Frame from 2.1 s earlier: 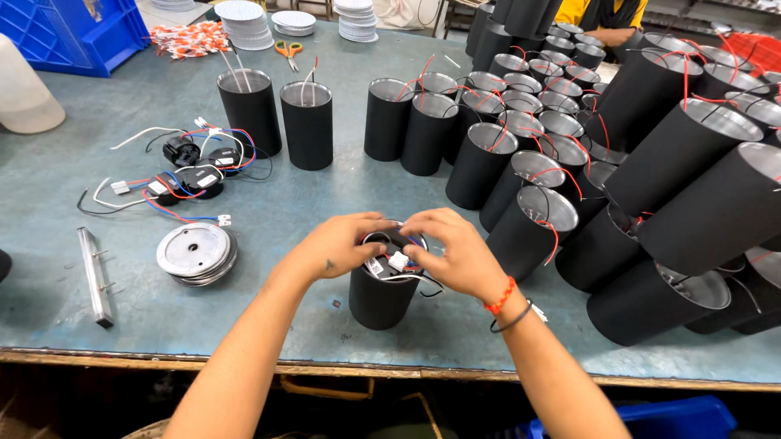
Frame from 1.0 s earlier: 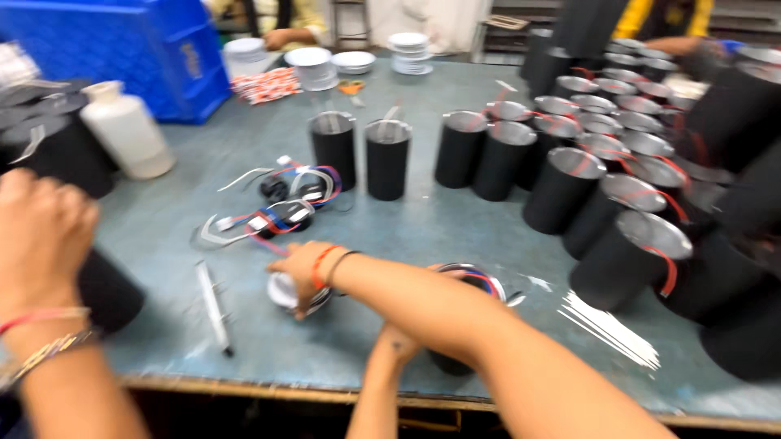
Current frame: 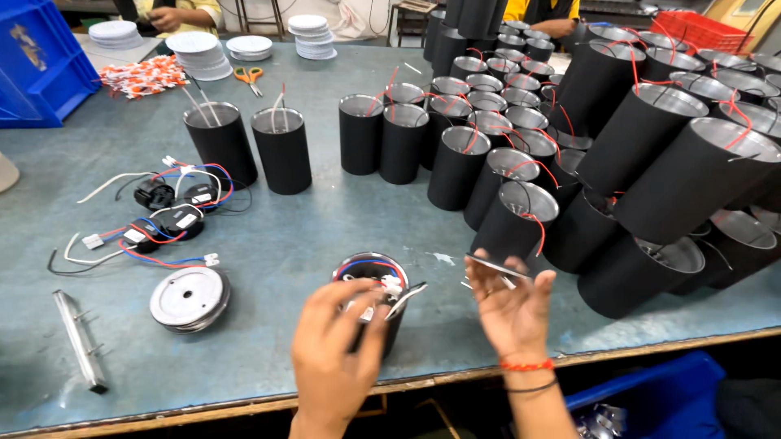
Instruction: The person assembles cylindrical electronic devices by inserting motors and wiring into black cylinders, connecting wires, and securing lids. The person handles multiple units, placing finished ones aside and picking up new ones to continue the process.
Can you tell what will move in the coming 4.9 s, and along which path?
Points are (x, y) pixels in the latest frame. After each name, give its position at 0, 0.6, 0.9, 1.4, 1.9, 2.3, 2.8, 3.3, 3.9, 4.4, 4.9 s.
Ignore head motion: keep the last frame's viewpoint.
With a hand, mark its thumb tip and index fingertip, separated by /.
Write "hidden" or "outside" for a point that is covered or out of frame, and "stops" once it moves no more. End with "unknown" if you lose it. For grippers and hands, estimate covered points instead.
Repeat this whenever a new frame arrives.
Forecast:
black cylinder housing with wiring: (370, 305) (370, 305) (370, 305) (370, 305) (370, 305) (370, 305) (370, 305) (371, 322) stops
round lid with black top and silver underside: (500, 270) (482, 305) (486, 309) (498, 303) (498, 303) (496, 301) (439, 282) (374, 270) (379, 285) (390, 291) (374, 285)
left hand: (384, 308)/(378, 286) (467, 309)/(470, 293) (474, 304)/(476, 287) (480, 319)/(481, 308) (478, 315)/(480, 304) (469, 307)/(470, 271) (360, 299)/(355, 278) (361, 257)/(350, 231) (363, 275)/(350, 253) (411, 316)/(367, 237) (393, 320)/(360, 249)
right hand: (554, 271)/(508, 250) (521, 302)/(469, 289) (525, 310)/(472, 289) (540, 307)/(486, 287) (540, 309)/(489, 285) (534, 322)/(485, 279) (422, 325)/(490, 253) (431, 274)/(473, 217) (379, 236)/(370, 249) (386, 234)/(387, 245) (390, 233)/(390, 240)

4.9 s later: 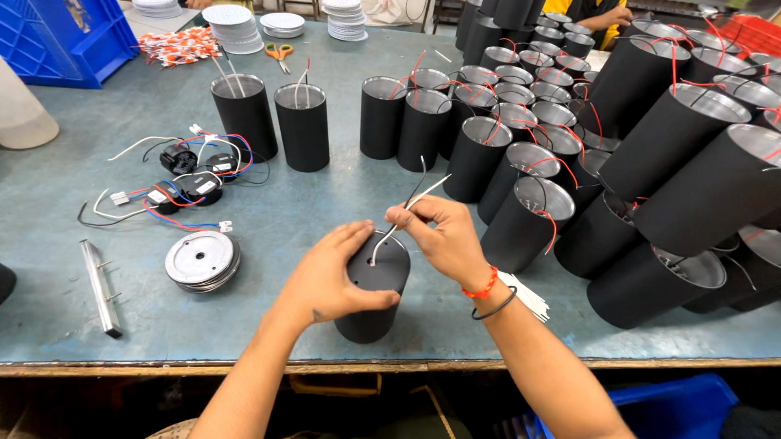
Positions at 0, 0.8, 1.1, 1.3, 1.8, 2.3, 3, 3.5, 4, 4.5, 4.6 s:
left hand: (390, 298)/(366, 226) (374, 300)/(392, 231) (367, 291)/(372, 207) (380, 307)/(340, 217) (387, 310)/(346, 236) (386, 311)/(344, 236) (386, 312)/(343, 237) (384, 312)/(342, 238) (388, 315)/(343, 239) stops
right hand: (396, 212)/(396, 220) (407, 226)/(401, 231) (395, 264)/(389, 234) (396, 286)/(368, 246) (389, 296)/(343, 245) (399, 288)/(340, 257) (392, 290)/(329, 255) (385, 276)/(357, 236) (393, 297)/(343, 248) (392, 300)/(339, 253) (391, 301)/(337, 254)

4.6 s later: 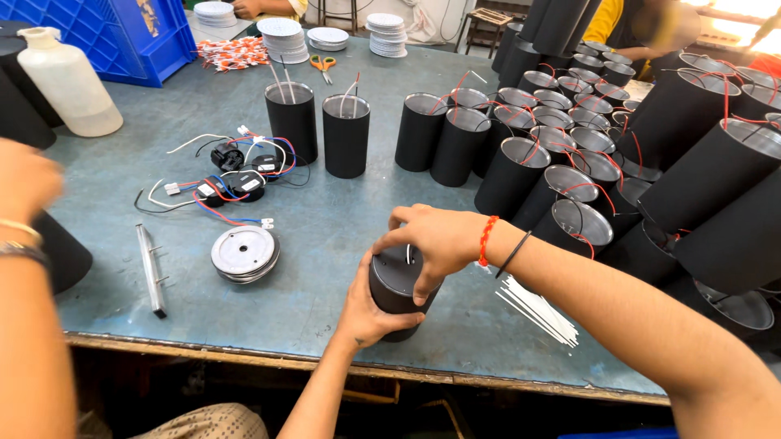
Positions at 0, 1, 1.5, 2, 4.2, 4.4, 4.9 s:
black cylinder housing with wiring: (400, 293) (320, 221) (177, 135) (302, 297) (132, 130) stops
round lid with black top and silver underside: (406, 261) (312, 195) (137, 90) (289, 268) (114, 95) stops
black cylinder housing with finned heat sink: (345, 135) (345, 135) (345, 135) (345, 135) (345, 135) (351, 126) (420, 285)
left hand: (420, 318)/(380, 244) (350, 231)/(276, 199) (226, 140)/(128, 110) (339, 311)/(255, 272) (338, 127)/(324, 97) (362, 137)/(350, 124) (404, 329)/(400, 316)
right hand: (425, 302)/(376, 252) (430, 309)/(433, 302) (429, 311)/(433, 305) (428, 313)/(430, 306) (413, 300)/(417, 300) (427, 311)/(431, 310) (441, 313)/(443, 312)

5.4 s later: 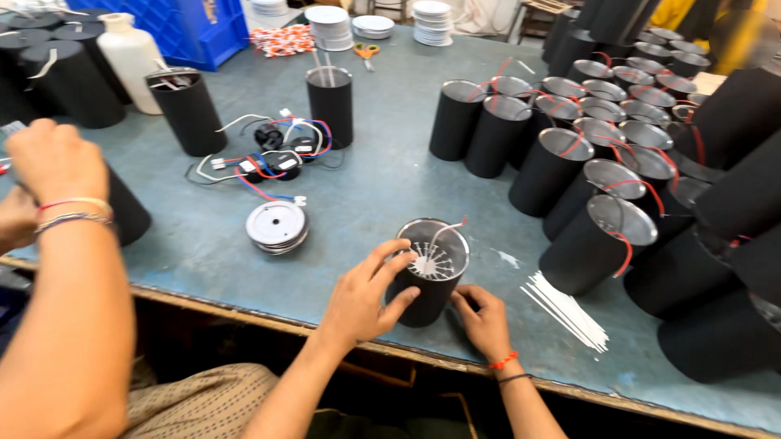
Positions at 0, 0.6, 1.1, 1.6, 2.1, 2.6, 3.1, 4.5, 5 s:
round black motor module with wires: (283, 163) (283, 163) (281, 166) (306, 117) (319, 274) (426, 368) (370, 348) (456, 230) (432, 249)
left hand: (415, 291)/(410, 257) (336, 203)/(329, 191) (291, 177)/(285, 160) (320, 136)/(301, 104) (321, 294)/(298, 214) (429, 387)/(366, 312) (372, 347)/(318, 292) (438, 171)/(431, 187) (410, 210)/(409, 213)
right hand: (454, 295)/(455, 293) (456, 295)/(455, 294) (454, 303)/(456, 301) (454, 297)/(456, 296) (482, 309)/(474, 308) (450, 427)/(471, 364) (494, 415)/(515, 400) (473, 228)/(475, 222) (453, 255)/(459, 241)

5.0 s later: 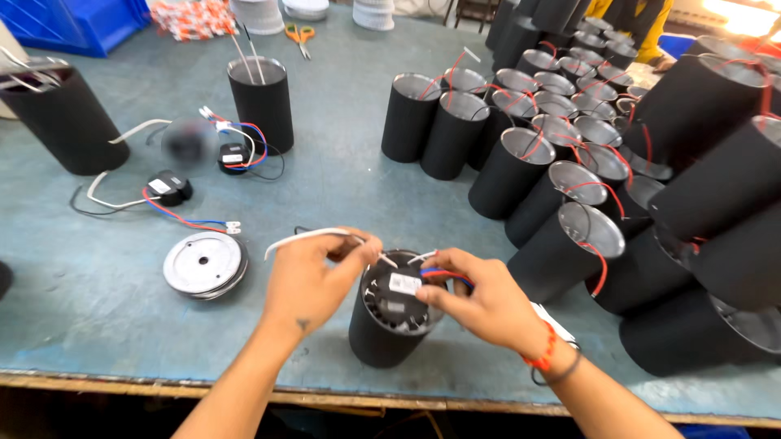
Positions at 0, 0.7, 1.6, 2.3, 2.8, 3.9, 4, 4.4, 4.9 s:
round black motor module with wires: (402, 293) (400, 296) (406, 285) (408, 284) (407, 288) (413, 288) (411, 287) (424, 315) (438, 333)
left hand: (372, 251)/(371, 251) (349, 293)/(338, 288) (302, 335)/(297, 340) (304, 342)/(300, 352) (307, 341)/(303, 352) (307, 338)/(301, 348) (306, 338)/(301, 346) (309, 338)/(305, 344) (410, 415)/(365, 362)
right hand: (425, 293)/(429, 273) (420, 288)/(422, 274) (423, 287)/(419, 277) (431, 281)/(426, 275) (432, 285)/(428, 278) (445, 276)/(438, 278) (446, 279)/(439, 283) (457, 312)/(469, 336) (503, 364)/(496, 342)

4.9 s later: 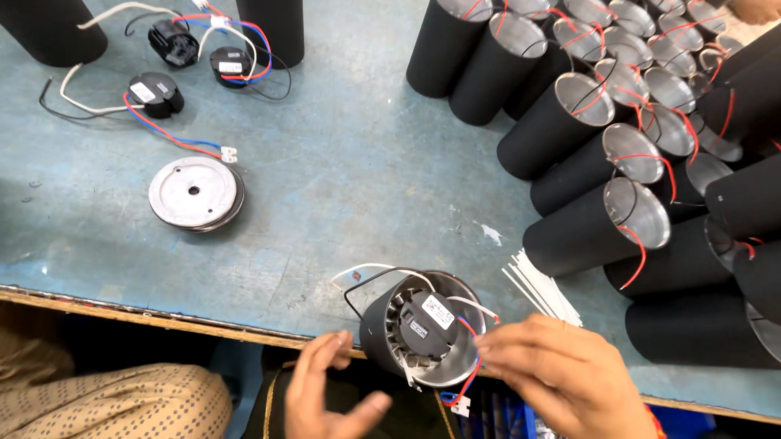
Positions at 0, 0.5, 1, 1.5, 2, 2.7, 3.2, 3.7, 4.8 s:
left hand: (384, 393)/(344, 333) (446, 372)/(372, 284) (440, 368)/(382, 283) (385, 396)/(355, 347) outside outside/(520, 345) (496, 300)/(505, 267) (454, 273)/(471, 283) (461, 322)/(469, 330)
right hand: (495, 374)/(492, 353) (446, 362)/(424, 301) (443, 361)/(418, 318) outside/(484, 370) outside (527, 350)/(522, 352) (503, 272)/(502, 273) (494, 305)/(484, 285) (489, 332)/(485, 317)

